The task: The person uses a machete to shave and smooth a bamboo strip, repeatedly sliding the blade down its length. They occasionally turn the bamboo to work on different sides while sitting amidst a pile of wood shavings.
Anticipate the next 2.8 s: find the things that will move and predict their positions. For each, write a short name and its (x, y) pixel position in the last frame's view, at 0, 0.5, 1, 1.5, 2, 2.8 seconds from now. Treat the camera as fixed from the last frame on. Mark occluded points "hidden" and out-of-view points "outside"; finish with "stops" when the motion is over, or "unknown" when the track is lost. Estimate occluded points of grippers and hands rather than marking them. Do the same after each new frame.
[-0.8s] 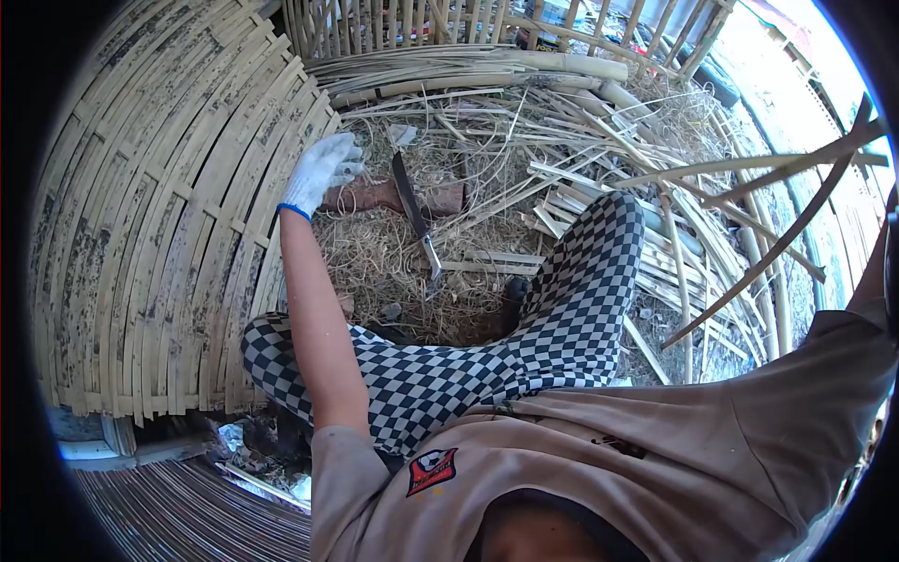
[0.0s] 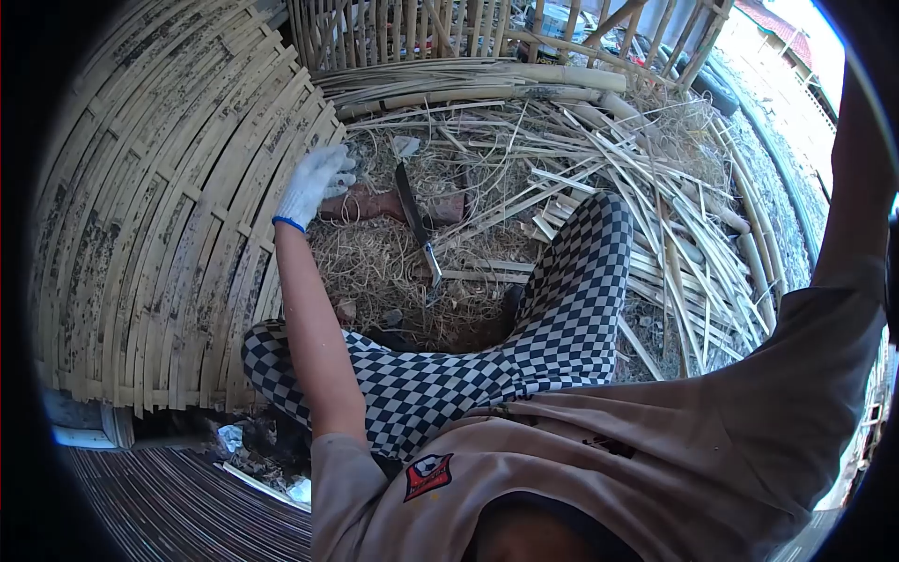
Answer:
machete: (417, 225) (417, 225) (417, 225) (416, 222) (417, 222) (420, 187)
long bamboo strip: (618, 17) (466, 9) (296, 57) (189, 128) (144, 151) (161, 159)

